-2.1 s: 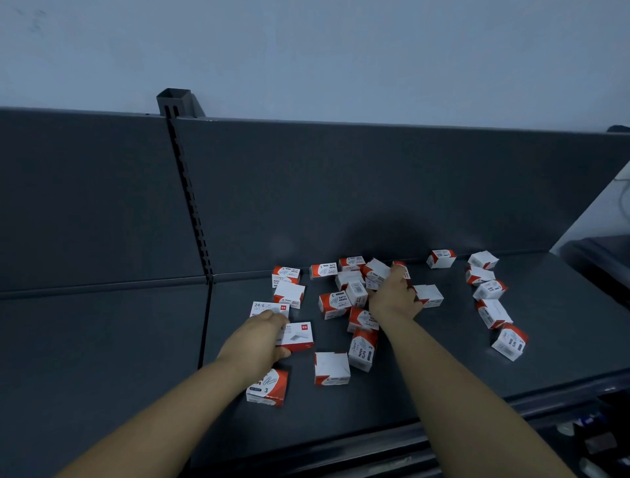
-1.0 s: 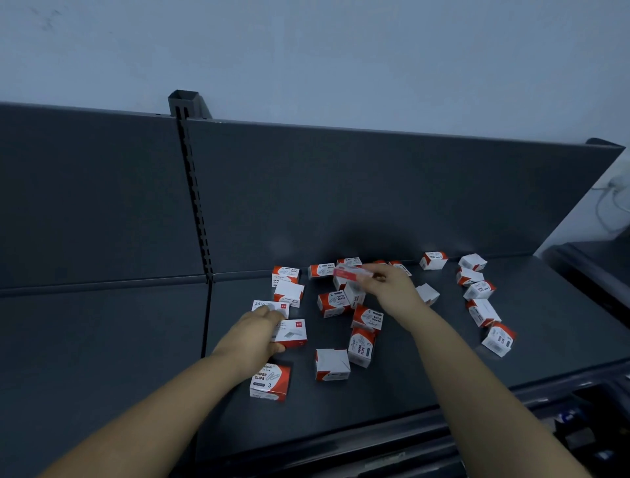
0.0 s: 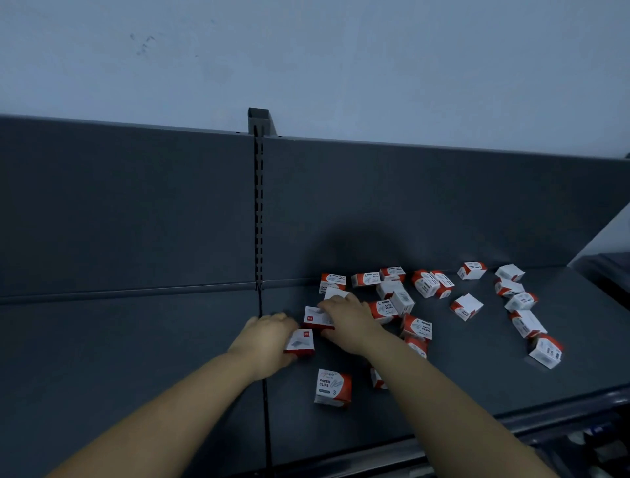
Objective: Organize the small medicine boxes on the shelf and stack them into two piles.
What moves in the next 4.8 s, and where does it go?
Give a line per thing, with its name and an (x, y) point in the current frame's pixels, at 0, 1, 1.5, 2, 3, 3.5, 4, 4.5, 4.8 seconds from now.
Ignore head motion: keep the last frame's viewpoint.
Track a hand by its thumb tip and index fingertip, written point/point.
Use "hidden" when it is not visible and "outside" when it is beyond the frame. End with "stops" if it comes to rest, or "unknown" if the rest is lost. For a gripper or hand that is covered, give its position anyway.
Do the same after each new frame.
flat red and white staple boxes: (299, 342) (148, 334) (21, 386) outside outside outside outside outside outside
flat red and white staple box: (318, 316) (205, 316) (83, 375) outside outside outside outside outside outside
flat red and white staple box: (317, 325) (200, 329) (73, 391) outside outside outside outside outside outside
left hand: (297, 349)/(297, 331) (148, 348)/(136, 338) (12, 402)/(9, 386) outside outside outside outside outside outside
right hand: (320, 329)/(317, 302) (203, 338)/(215, 327) (67, 404)/(100, 379) outside outside outside outside outside outside

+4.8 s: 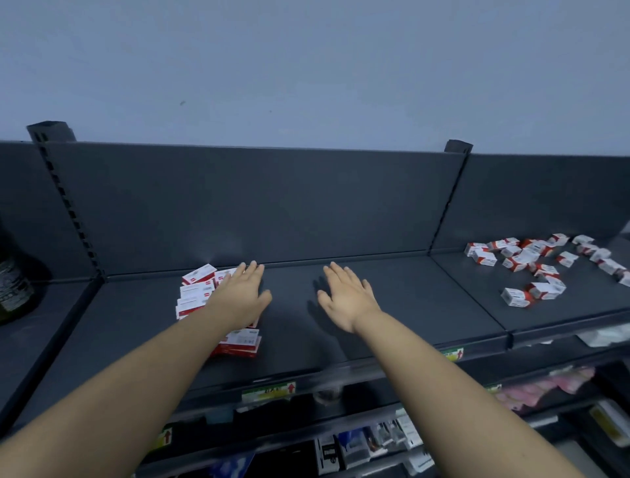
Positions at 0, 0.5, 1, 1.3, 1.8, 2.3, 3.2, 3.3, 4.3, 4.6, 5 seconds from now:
small orange and white box: (542, 291) (542, 291) (542, 291) (542, 291) (542, 291) (542, 291) hidden hidden hidden hidden (548, 274)
small orange and white box: (566, 259) (566, 259) (566, 259) (566, 259) (566, 259) (566, 259) (566, 259) (566, 259) (563, 258) (564, 248) (554, 252)
left hand: (266, 287)/(260, 260) (398, 288)/(387, 261) (480, 280)/(466, 255) (498, 266)/(485, 244) (531, 281)/(521, 261) (562, 275)/(543, 256) (569, 276)/(545, 260) (566, 275)/(544, 258) stops
right hand: (322, 289)/(327, 264) (432, 287)/(427, 261) (499, 282)/(496, 259) (517, 275)/(516, 255) (547, 280)/(550, 264) (585, 271)/(579, 256) (557, 274)/(545, 260) (558, 272)/(547, 258) (567, 266)/(556, 243) (566, 253)/(560, 235) (557, 259)/(543, 245)

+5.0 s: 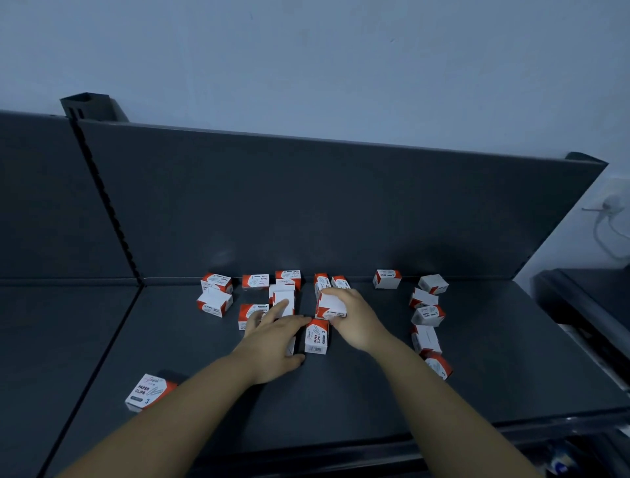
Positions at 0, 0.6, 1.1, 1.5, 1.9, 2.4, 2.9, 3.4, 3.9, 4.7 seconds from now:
small orange and white box: (290, 345) (290, 344) (278, 347) (270, 354) (276, 353) (273, 356) (272, 353) (273, 354) (265, 348) (180, 341)
small orange and white box: (317, 336) (317, 336) (304, 333) (275, 342) (277, 337) (275, 339) (272, 336) (274, 334) (264, 330) (185, 317)
small orange and white box: (326, 315) (340, 319) (342, 320) (342, 320) (342, 320) (342, 320) (342, 320) (339, 320) (334, 325) (228, 339)
small orange and white box: (333, 304) (346, 308) (349, 309) (349, 309) (349, 309) (349, 309) (349, 309) (345, 310) (339, 314) (235, 323)
small orange and white box: (283, 303) (283, 303) (283, 303) (283, 303) (282, 304) (285, 300) (307, 336) stops
left hand: (305, 351)/(310, 311) (315, 355)/(306, 319) (270, 352)/(282, 323) (264, 367)/(270, 315) (272, 353)/(273, 327) (269, 356)/(271, 328) (269, 354)/(270, 328) (274, 357)/(276, 319) (260, 356)/(263, 321) (180, 351)/(180, 312)
right hand: (334, 317)/(323, 289) (344, 321)/(339, 286) (298, 338)/(291, 309) (269, 356)/(260, 325) (279, 308)/(278, 290) (274, 311)/(294, 291) (303, 352)/(306, 314) (341, 335)/(345, 300) (339, 332)/(343, 303) (237, 347)/(241, 308)

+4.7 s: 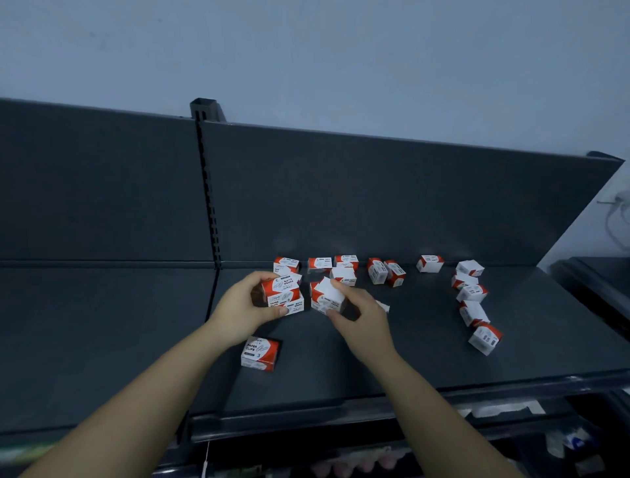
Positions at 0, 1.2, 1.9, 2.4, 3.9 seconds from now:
small orange and white box: (289, 305) (183, 317) (62, 325) (90, 303) (85, 300)
small orange and white box: (281, 289) (170, 299) (44, 307) (70, 288) (71, 284)
small orange and white box: (324, 305) (212, 308) (102, 320) (118, 302) (123, 306)
small orange and white box: (328, 292) (213, 295) (95, 306) (111, 289) (112, 287)
left hand: (284, 314)/(279, 284) (173, 325)/(177, 289) (48, 332)/(53, 298) (75, 309)/(77, 281) (172, 299)/(177, 262)
right hand: (330, 312)/(332, 279) (218, 318)/(208, 282) (92, 327)/(91, 296) (103, 309)/(116, 279) (210, 312)/(228, 280)

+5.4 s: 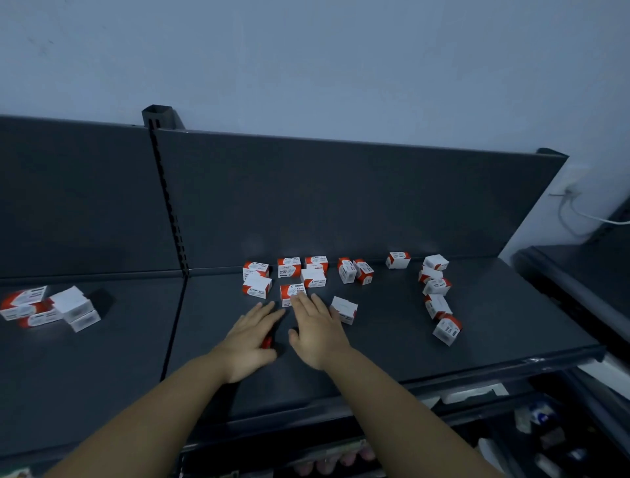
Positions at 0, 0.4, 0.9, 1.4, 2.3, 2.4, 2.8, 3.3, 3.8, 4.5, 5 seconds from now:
small orange and white box: (345, 309) (345, 309) (345, 309) (345, 309) (312, 271) (312, 271) (311, 273) (303, 278) (286, 289) (209, 294) (136, 301)
small orange and white box: (313, 277) (313, 277) (313, 277) (313, 277) (308, 280) (308, 280) (308, 283) (302, 289) (286, 302) (213, 310) (145, 317)
small orange and white box: (292, 294) (292, 294) (289, 295) (260, 307) (260, 305) (260, 304) (259, 305) (258, 305) (247, 297) (173, 307) (92, 313)
small orange and white paper clip box: (268, 341) (266, 322) (266, 312) (259, 320) (263, 320) (264, 320) (263, 320) (261, 320) (251, 313) (182, 323) (104, 331)
left hand: (279, 352)/(284, 307) (256, 330)/(257, 310) (253, 318)/(255, 291) (256, 315)/(254, 283) (257, 320)/(257, 298) (259, 318)/(257, 298) (257, 319)/(256, 297) (256, 319)/(256, 297) (247, 312)/(244, 297) (177, 324)/(168, 306) (97, 330)/(94, 316)
right hand: (291, 326)/(293, 292) (292, 324)/(291, 289) (297, 308)/(290, 279) (265, 299)/(265, 278) (312, 283)/(312, 260) (310, 281)/(309, 260) (304, 283)/(312, 263) (297, 290)/(306, 266) (289, 308)/(292, 278) (217, 314)/(215, 288) (143, 322)/(145, 292)

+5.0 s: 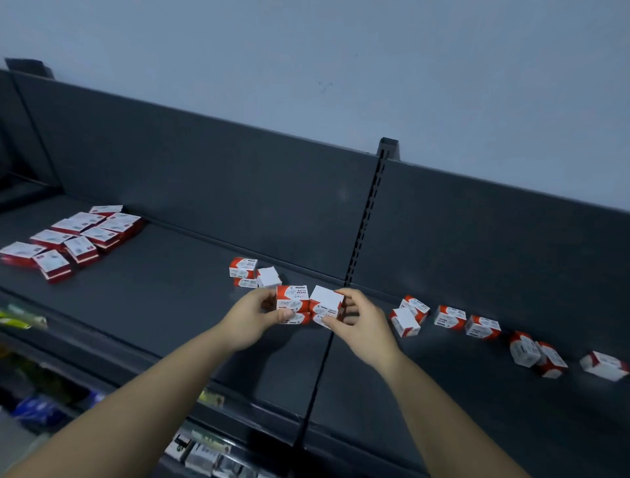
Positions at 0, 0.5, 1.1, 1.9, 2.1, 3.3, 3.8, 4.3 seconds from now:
small orange and white box: (326, 301) (266, 301) (261, 289) (270, 286) stops
small orange and white box: (323, 316) (265, 317) (258, 301) (269, 302) stops
small orange and white box: (292, 297) (240, 291) (236, 281) (245, 274) stops
small orange and white paper clip box: (294, 315) (237, 309) (237, 294) stops
small orange and white box: (525, 349) (525, 349) (525, 349) (525, 349) (525, 349) (525, 349) (524, 348) (496, 358)
left hand: (292, 313)/(294, 300) (236, 305)/(241, 293) (237, 296)/(227, 285) (232, 257)/(231, 253) (259, 266)/(265, 250) (469, 353)/(463, 318) (483, 360)/(479, 324) (480, 368)/(498, 342)
right hand: (324, 321)/(332, 296) (264, 322)/(279, 301) (256, 304)/(273, 286) (282, 303)/(299, 284) (297, 300)/(315, 275) (514, 365)/(526, 335) (510, 355)/(530, 336) (485, 360)/(483, 340)

